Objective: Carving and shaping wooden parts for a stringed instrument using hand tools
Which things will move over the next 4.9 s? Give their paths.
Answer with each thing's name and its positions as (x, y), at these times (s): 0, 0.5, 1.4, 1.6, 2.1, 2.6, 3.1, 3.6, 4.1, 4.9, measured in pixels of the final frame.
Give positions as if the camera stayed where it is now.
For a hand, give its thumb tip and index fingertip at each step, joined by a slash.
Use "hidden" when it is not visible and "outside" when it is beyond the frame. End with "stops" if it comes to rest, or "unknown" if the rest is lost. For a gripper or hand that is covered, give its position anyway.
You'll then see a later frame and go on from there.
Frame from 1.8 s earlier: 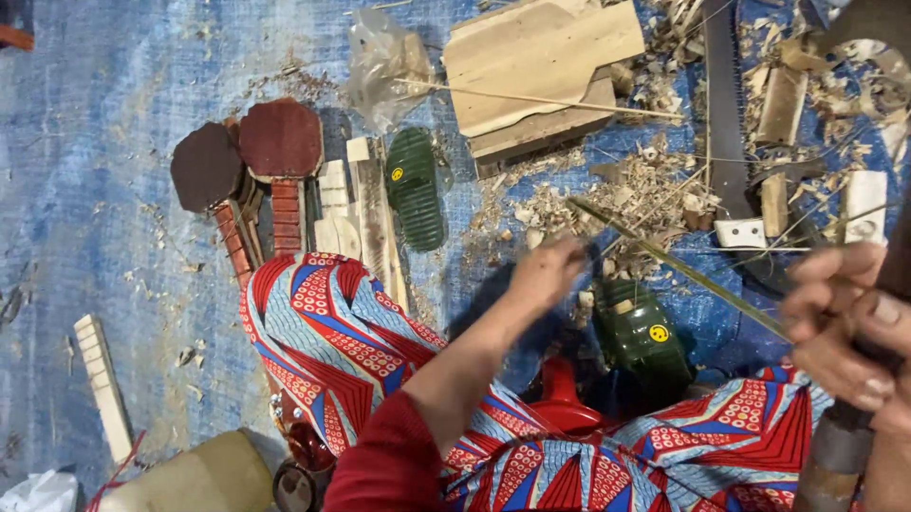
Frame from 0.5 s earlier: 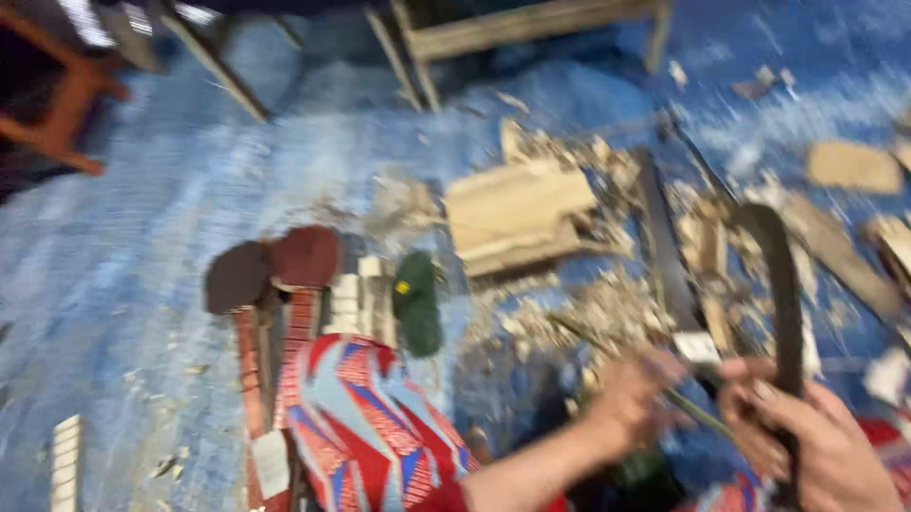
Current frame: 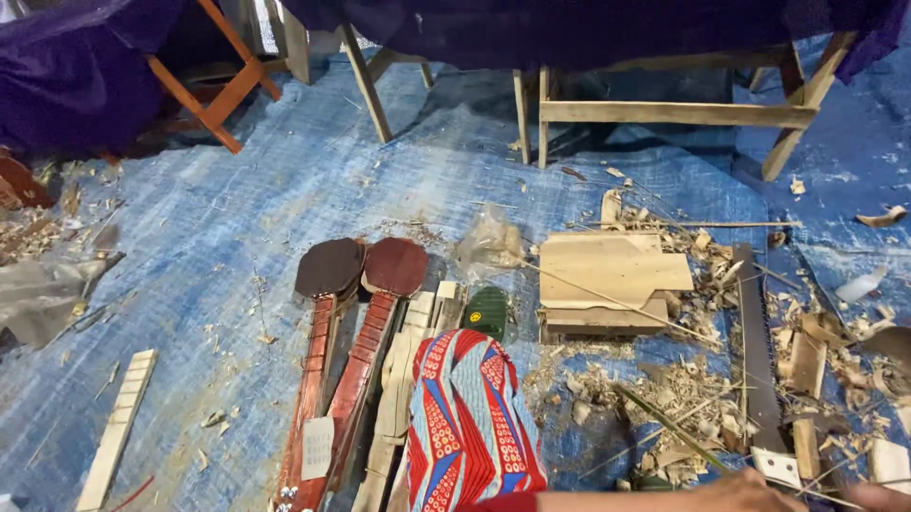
curved hooked knife: outside outside (814, 397) (775, 390) (741, 383) (746, 389) (748, 394) (742, 394) (748, 404) (757, 419)
long bamboo strip: (676, 431) (698, 341) (708, 371) (712, 384) (692, 374) (700, 377) (702, 380) (702, 378) (709, 388) (711, 399)
left hand: outside (709, 357)/(715, 329) (726, 384)/(723, 363) (728, 395)/(724, 375) (709, 391)/(714, 358) (718, 397)/(724, 360) (722, 395)/(730, 363) (721, 392)/(727, 362) (722, 397)/(727, 375) (728, 397)/(743, 383)

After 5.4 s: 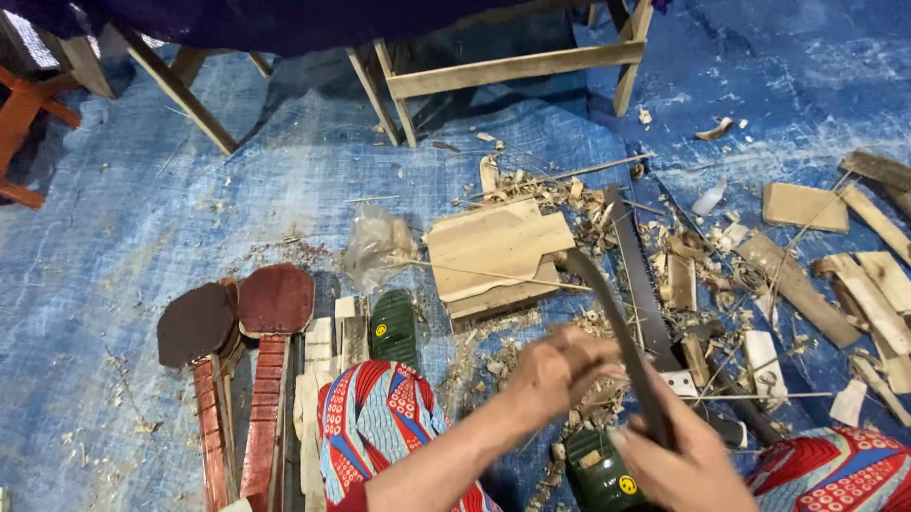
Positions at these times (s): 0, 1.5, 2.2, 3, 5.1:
curved hooked knife: (636, 373) (620, 375) (622, 373) (631, 406) (609, 441)
long bamboo strip: (598, 373) (573, 321) (587, 313) (624, 347) outside
left hand: (610, 368)/(614, 345) (540, 330)/(539, 299) (553, 333)/(556, 296) (621, 383)/(609, 282) (610, 481)/(652, 404)
right hand: (620, 443)/(633, 361) (598, 409)/(612, 339) (604, 403)/(617, 354) (632, 447)/(629, 441) (606, 468)/(605, 480)

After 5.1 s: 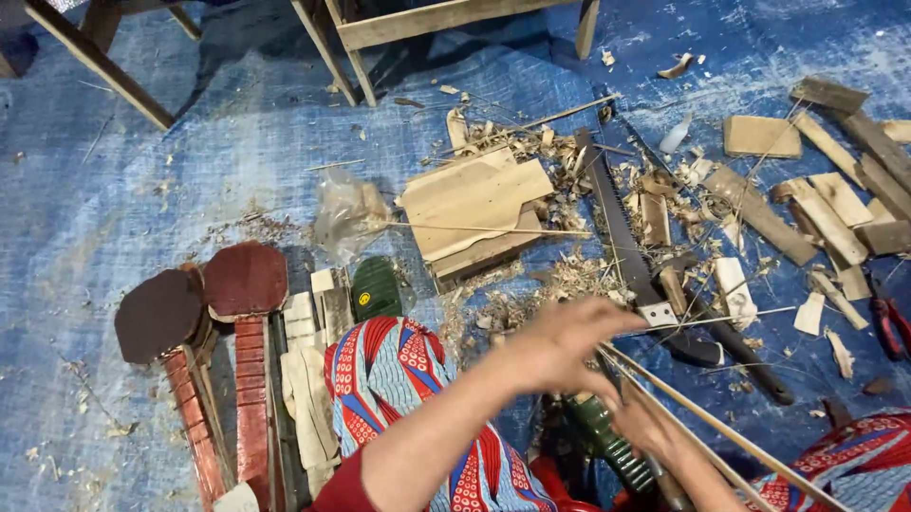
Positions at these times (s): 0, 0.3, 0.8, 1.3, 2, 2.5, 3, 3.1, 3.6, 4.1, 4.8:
curved hooked knife: (605, 373) (597, 346) (585, 355) (587, 382) (569, 385) (571, 391) (585, 375) (594, 371) (683, 324) (674, 320) (629, 316)
long bamboo strip: (683, 434) (701, 434) (690, 438) (639, 352) (608, 299) (580, 285) (512, 275) (513, 279) (565, 241) (612, 324) (590, 321)
split-off bamboo strip: (719, 427) (746, 429) (736, 411) (765, 320) (767, 273) (808, 260) (852, 262) stops
left hand: (618, 404)/(650, 328) (688, 422)/(695, 403) (688, 450)/(701, 437) (621, 353)/(645, 353) (609, 313)/(622, 309) (588, 292)/(595, 301) (497, 249)/(520, 251) (507, 249)/(525, 243) (572, 259)/(579, 239) (607, 322)/(630, 303) (581, 316)/(604, 294)
right hand: (605, 398)/(604, 408) (617, 384)/(618, 387) (627, 377)/(627, 374) (573, 396)/(588, 407) (565, 398)/(572, 410) (555, 420)/(565, 420) (569, 405)/(584, 414) (579, 398)/(593, 413) (710, 344)/(657, 364) (713, 361)/(641, 304) (665, 363)/(602, 310)

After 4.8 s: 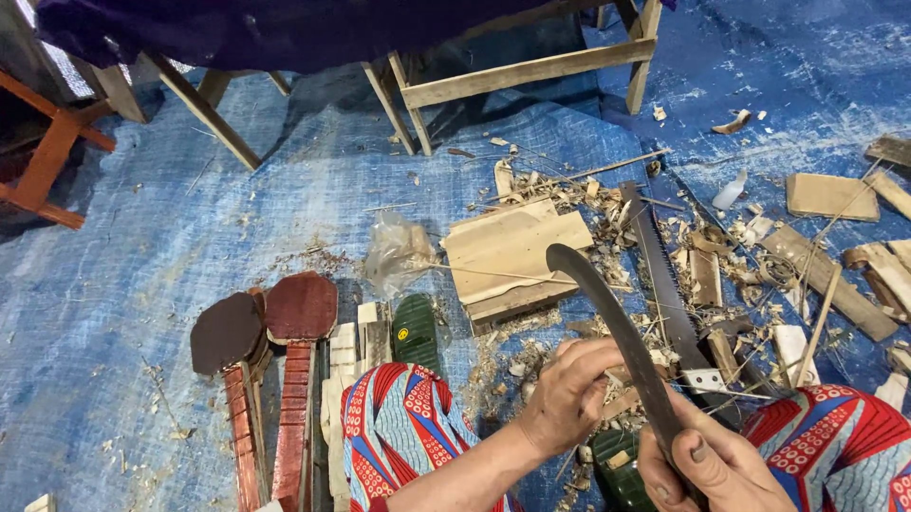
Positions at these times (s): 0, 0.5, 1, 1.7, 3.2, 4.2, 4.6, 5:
curved hooked knife: (648, 381) (657, 383) (648, 373) (639, 377) (605, 376) (588, 387) (590, 395) (592, 399)
long bamboo strip: (612, 381) (620, 382) (611, 377) (608, 382) (580, 352) (566, 338) (561, 337) (557, 332)
left hand: (604, 375)/(626, 355) (645, 392)/(636, 350) (639, 388)/(628, 346) (601, 375)/(628, 355) (586, 349)/(581, 335) (563, 336)/(564, 318) (557, 332)/(555, 313) (549, 320)/(549, 304)
right hand: (680, 435)/(623, 372) (689, 431)/(626, 382) (675, 410)/(631, 364) (650, 394)/(609, 361) (602, 380)/(589, 347) (586, 418)/(591, 419) (585, 424)/(587, 430) (594, 429)/(589, 428)

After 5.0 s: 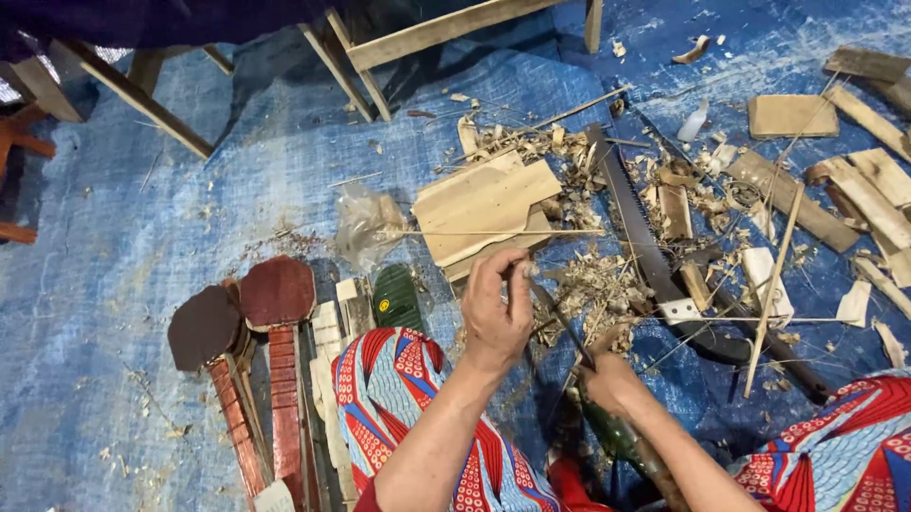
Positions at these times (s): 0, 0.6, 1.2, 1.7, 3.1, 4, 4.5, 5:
curved hooked knife: (576, 343) (567, 348) (560, 363) (598, 351) (648, 309) stops
long bamboo strip: (530, 279) (507, 275) (493, 282) (452, 254) (615, 298) (617, 301) stops
left hand: (521, 268)/(519, 251) (478, 235)/(491, 222) (437, 228)/(455, 223) (298, 189)/(334, 183) (626, 302)/(619, 287) (626, 304)/(620, 282) (626, 306)/(618, 285) (632, 309)/(623, 286)
right hand: (581, 370)/(577, 371) (571, 381)/(563, 368) (560, 391)/(564, 395) (598, 376)/(597, 375) (679, 361)/(635, 291) (666, 354)/(628, 292) stops

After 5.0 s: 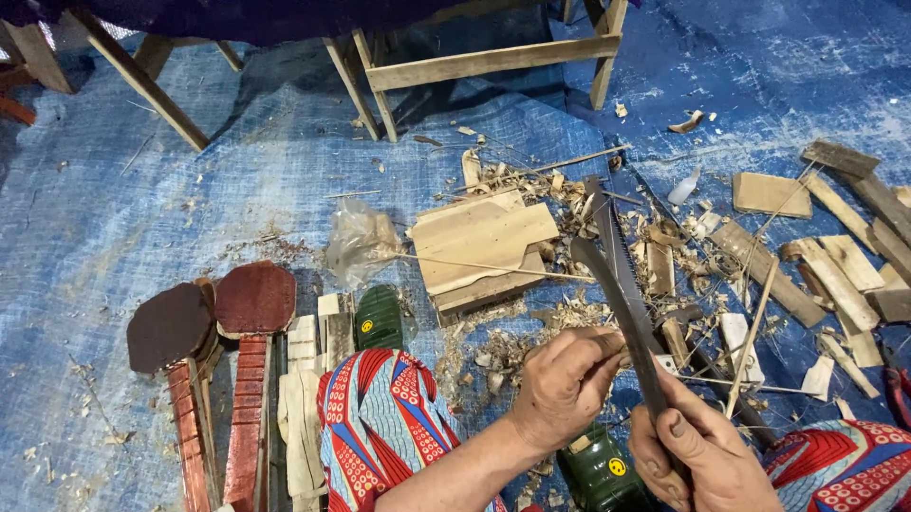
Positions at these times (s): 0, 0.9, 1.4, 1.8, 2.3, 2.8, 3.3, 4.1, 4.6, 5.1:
curved hooked knife: (642, 363) (629, 358) (632, 359) (631, 361) (630, 361) (631, 367) (619, 363) (623, 355) (624, 347) (632, 351)
long bamboo strip: (618, 356) (606, 350) (610, 352) (604, 353) (601, 356) (601, 357) (585, 360) (580, 377) (580, 375) (585, 371)
left hand: (628, 362)/(622, 338) (616, 356)/(609, 337) (618, 359)/(611, 340) (610, 358)/(612, 333) (591, 354)/(616, 334) (589, 350)/(617, 342) (607, 366)/(607, 329) (565, 350)/(595, 325) (561, 329)/(591, 335) (589, 337)/(605, 325)
right hand: (662, 416)/(624, 350) (646, 408)/(616, 347) (647, 409)/(620, 349) (645, 412)/(624, 348) (649, 411)/(625, 348) (647, 418)/(621, 354) (639, 400)/(613, 342) (630, 382)/(605, 323) (631, 374)/(613, 323) (620, 380)/(634, 321)

